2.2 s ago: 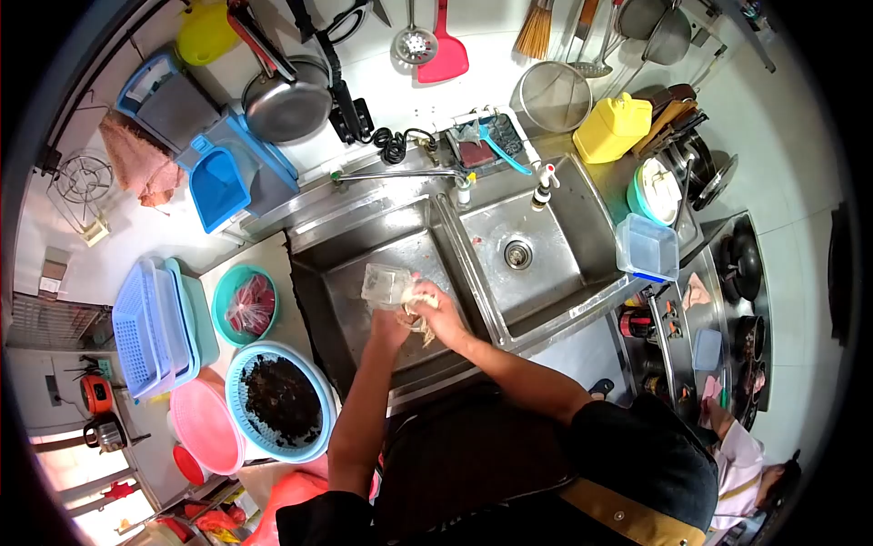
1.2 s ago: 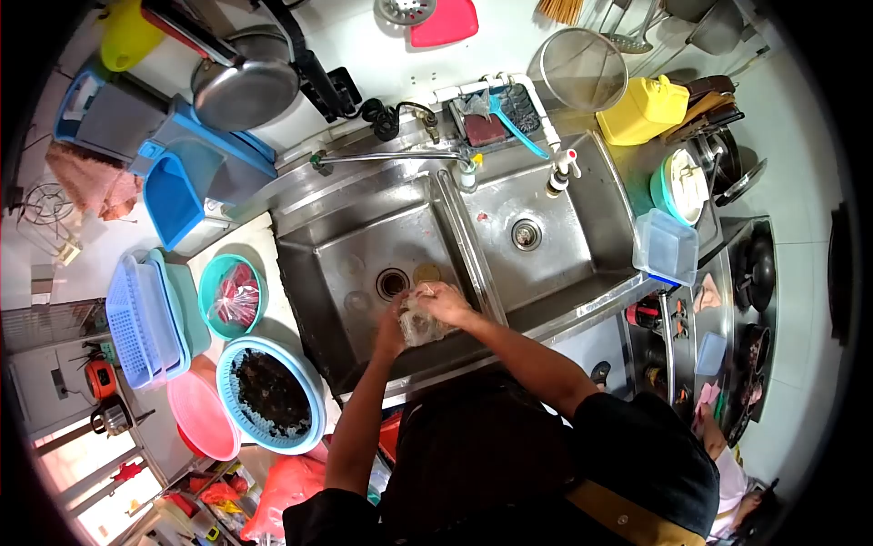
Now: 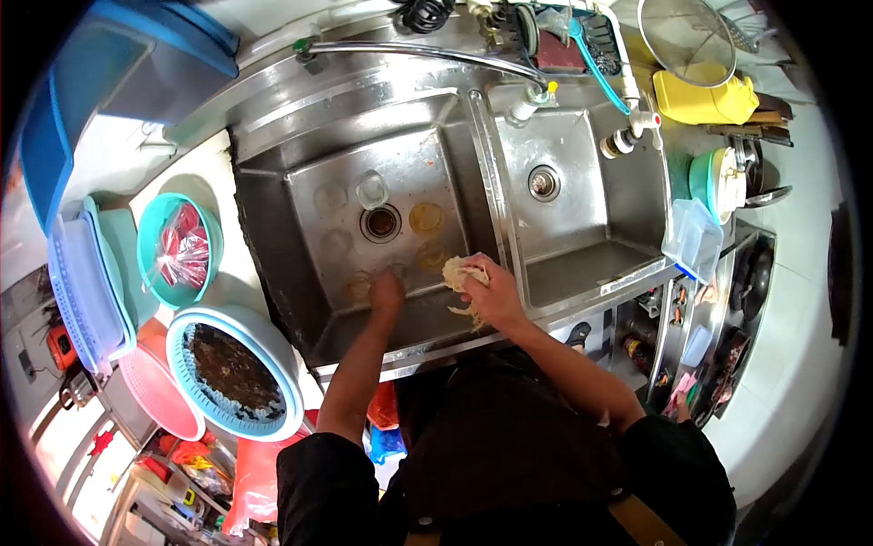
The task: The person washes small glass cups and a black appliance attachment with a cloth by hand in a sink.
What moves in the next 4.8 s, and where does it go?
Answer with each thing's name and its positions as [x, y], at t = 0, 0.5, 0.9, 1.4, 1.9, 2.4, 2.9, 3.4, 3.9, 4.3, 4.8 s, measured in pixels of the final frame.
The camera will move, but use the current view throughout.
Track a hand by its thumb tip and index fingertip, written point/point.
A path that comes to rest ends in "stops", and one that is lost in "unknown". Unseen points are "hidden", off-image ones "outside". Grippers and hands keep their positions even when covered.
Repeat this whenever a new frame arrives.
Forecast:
pale yellow dishcloth: [462, 278] [444, 277] [410, 263] [428, 290] [432, 289] [416, 286] [420, 285] [421, 300] [446, 328] [465, 329] [461, 304]
small metal utensil: hidden hidden [395, 294] [393, 303] [414, 316] [402, 304] [399, 284] [406, 283] [412, 283] [430, 283] [433, 264]
left hand: [396, 280]/[392, 276] [387, 286]/[383, 286] [402, 293]/[404, 309] [404, 306]/[404, 319] [408, 307]/[418, 314] [397, 309]/[401, 321] [404, 278]/[420, 277] [415, 293]/[428, 297] [396, 281]/[406, 269] [417, 280]/[423, 273] [425, 258]/[436, 258]
right hand: [466, 277]/[463, 270] [446, 275]/[443, 266] [407, 273]/[409, 256] [413, 279]/[412, 265] [433, 279]/[430, 265] [423, 297]/[424, 278] [413, 268]/[405, 257] [407, 302]/[402, 293] [414, 304]/[430, 290] [440, 314]/[454, 296] [440, 281]/[445, 272]

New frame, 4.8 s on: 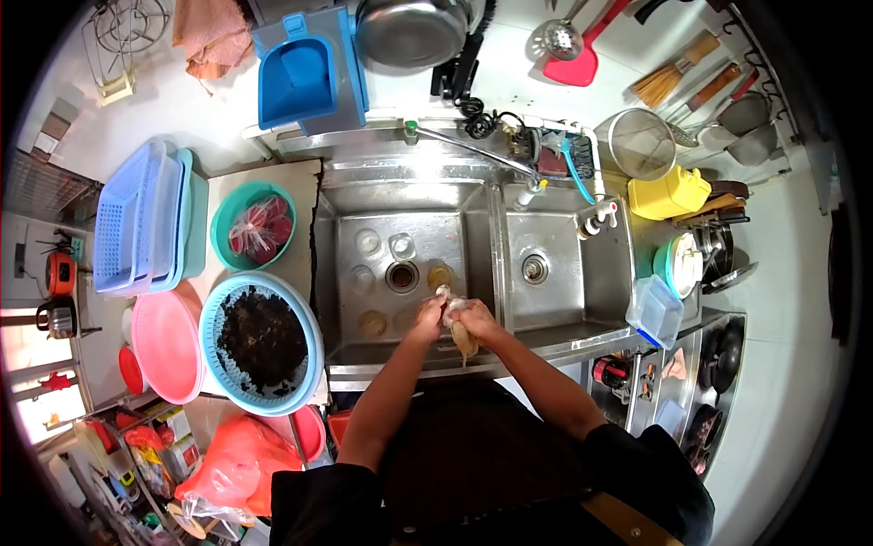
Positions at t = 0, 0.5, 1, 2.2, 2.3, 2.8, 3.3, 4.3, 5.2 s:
pale yellow dishcloth: [461, 334] [475, 331] [472, 325] [428, 304] [429, 308] [437, 291] [433, 313] [460, 337] [440, 326]
clear round glass cup: [406, 321] [406, 321] [404, 311] [408, 293] [409, 292] [418, 298] [428, 308] [426, 305] [422, 290]
small metal utensil: [446, 299] [370, 298] hidden hidden hidden hidden hidden hidden hidden
left hand: [442, 291]/[450, 294] [368, 286]/[371, 287] [407, 311]/[406, 307] [406, 284]/[406, 275] [404, 284]/[407, 272] [414, 265]/[430, 278] [421, 272]/[435, 292] [417, 276]/[427, 288] [411, 264]/[425, 271]
right hand: [450, 312]/[452, 310] [468, 320]/[467, 320] [470, 314]/[474, 299] [422, 296]/[417, 285] [423, 291]/[417, 284] [440, 315]/[422, 309] [435, 332]/[417, 322] [426, 320]/[425, 316] [422, 295]/[415, 295]

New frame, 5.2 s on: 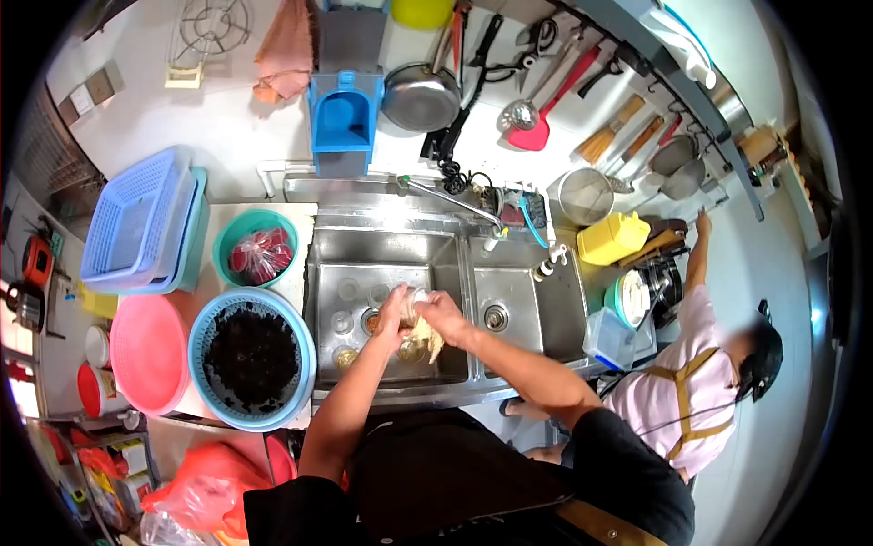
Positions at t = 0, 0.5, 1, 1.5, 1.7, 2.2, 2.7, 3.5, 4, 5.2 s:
pale yellow dishcloth: [428, 334] [433, 347] [440, 350] [453, 292] [442, 302] [438, 328] [431, 329] [441, 312] [436, 316] [438, 331]
clear round glass cup: [415, 303] [414, 305] [427, 316] [425, 307] [430, 304] [424, 300] [431, 299] [432, 297] [421, 294] [413, 302]
left hand: [402, 286]/[412, 295] [397, 285]/[408, 292] [413, 293]/[425, 301] [403, 287]/[420, 294] [418, 289]/[427, 293] [415, 300]/[419, 290] [420, 296]/[424, 286] [431, 305]/[436, 305] [415, 296]/[403, 283] [410, 313]/[412, 317]
right hand: [414, 308]/[408, 309] [425, 327]/[424, 324] [428, 323]/[422, 325] [461, 297]/[457, 281] [444, 302]/[441, 285] [436, 300]/[439, 300] [441, 307]/[444, 301] [435, 292]/[431, 277] [436, 307]/[422, 303] [441, 308]/[437, 297]

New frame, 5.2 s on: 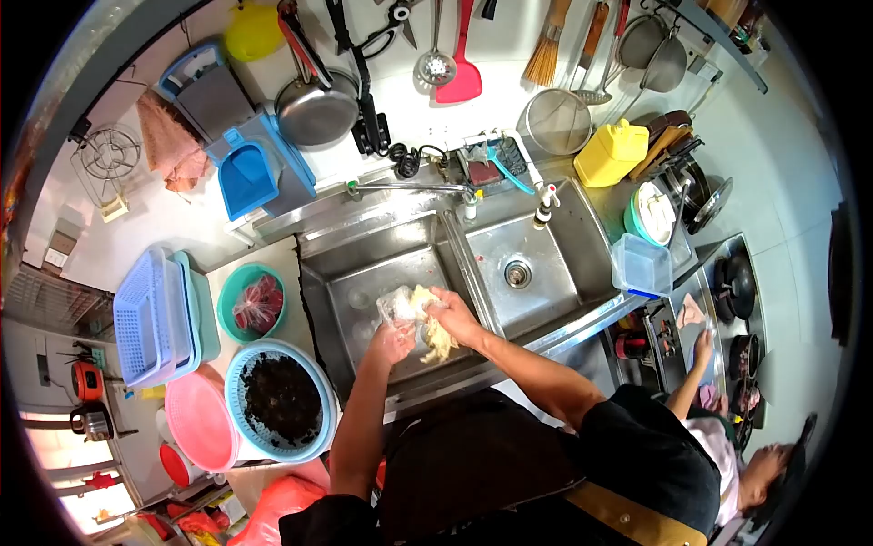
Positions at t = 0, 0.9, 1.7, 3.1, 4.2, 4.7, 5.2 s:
pale yellow dishcloth: [432, 328] [469, 328] [452, 331] [432, 329] [438, 284] [435, 284] [431, 298]
clear round glass cup: [398, 307] [412, 356] stops
slim metal utensil: hidden hidden hidden [418, 318] [425, 298] [423, 297] [413, 288]
left hand: [402, 317]/[405, 320] [416, 369]/[413, 372] [383, 357]/[380, 361] [405, 313]/[410, 312] [426, 296]/[434, 302] [428, 297]/[434, 292] [407, 283]/[409, 278]
right hand: [426, 306]/[423, 293] [467, 319]/[469, 317] [448, 320]/[451, 316] [431, 316]/[430, 308] [438, 271]/[432, 269] [432, 269]/[425, 266] [426, 297]/[427, 296]

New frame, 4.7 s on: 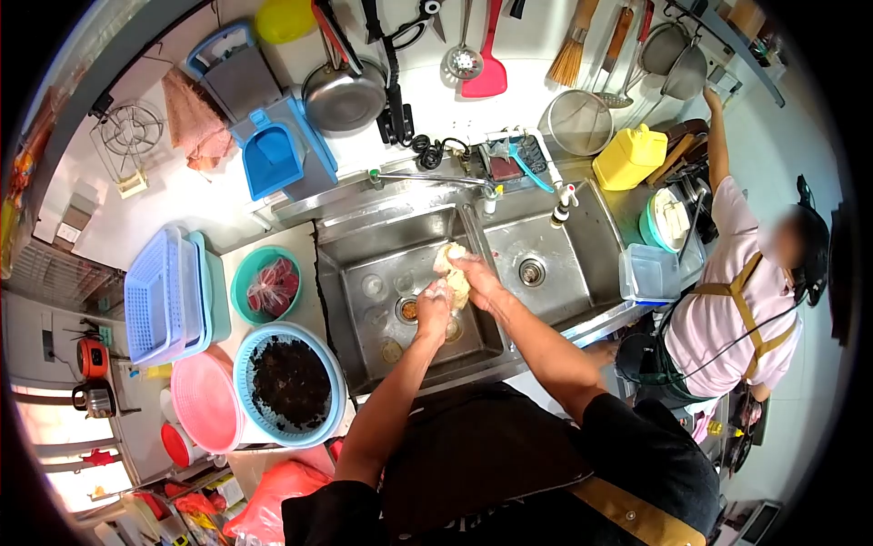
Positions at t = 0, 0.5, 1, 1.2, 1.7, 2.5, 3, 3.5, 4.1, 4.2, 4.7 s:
pale yellow dishcloth: [453, 274] [448, 288] [457, 301] [459, 325] [463, 336] [447, 278] [452, 302] [456, 306] [469, 324] stops
slim metal utensil: [441, 287] [431, 277] [438, 275] [436, 290] [437, 294] [434, 294] [436, 300] [445, 319] [376, 331] hidden hidden
left hand: [445, 287]/[451, 283] [426, 273]/[427, 267] [427, 276]/[434, 264] [423, 279]/[428, 271] [427, 278]/[428, 273] [432, 297]/[436, 300] [435, 301]/[437, 302] [447, 324]/[443, 328] [379, 338]/[385, 339] [376, 353]/[375, 354] [395, 341]/[391, 346]
right hand: [451, 259]/[444, 256] [444, 287]/[445, 286] [442, 281]/[440, 285] [445, 306]/[443, 310] [445, 305]/[446, 310] [447, 285]/[443, 264] [454, 290]/[454, 285] [464, 315]/[461, 307] [463, 318]/[468, 315] [463, 313]/[468, 311] [461, 321]/[465, 314]

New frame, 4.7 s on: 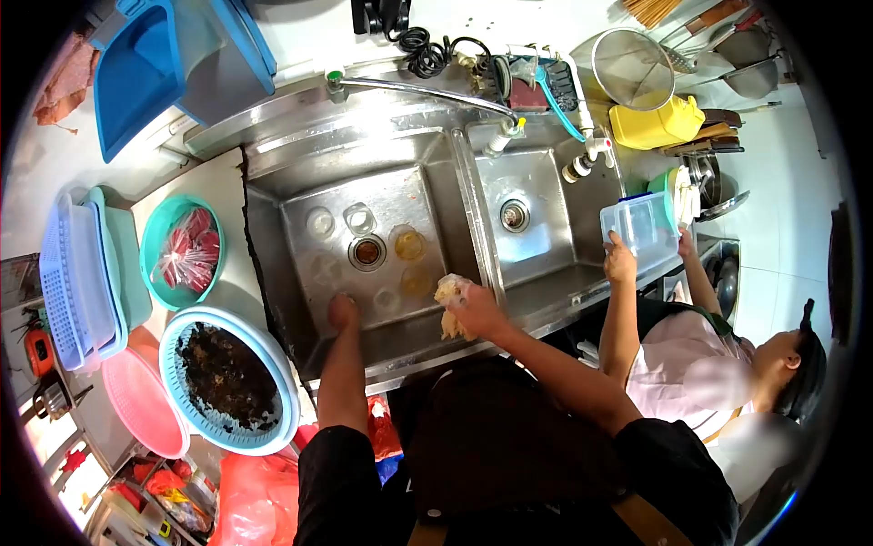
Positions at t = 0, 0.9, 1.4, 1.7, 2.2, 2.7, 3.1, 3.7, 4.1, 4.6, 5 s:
pale yellow dishcloth: [452, 302] [446, 302] [446, 283] [444, 263] [454, 258] [450, 252] [448, 260] [439, 277] [441, 285] [450, 322] [453, 302]
thin pale utensil: hidden [411, 281] [413, 287] [410, 276] [412, 294] [423, 283] [406, 291] [415, 274] [411, 281] [393, 277] [354, 301]
left hand: [350, 295]/[344, 300] [402, 274]/[406, 272] [410, 292]/[418, 295] [405, 287]/[401, 288] [415, 290]/[418, 289] [433, 285]/[436, 286] [398, 306]/[405, 299] [418, 281]/[432, 276] [403, 290]/[415, 286] [369, 265]/[379, 253] [348, 290]/[351, 287]
right hand: [447, 299]/[450, 286] [431, 288]/[422, 274] [454, 269]/[451, 249] [453, 275]/[449, 263] [458, 248]/[453, 231] [451, 234]/[445, 224] [462, 270]/[445, 257] [426, 250]/[417, 240] [432, 266]/[420, 267] [433, 314]/[428, 307] [449, 308]/[445, 299]

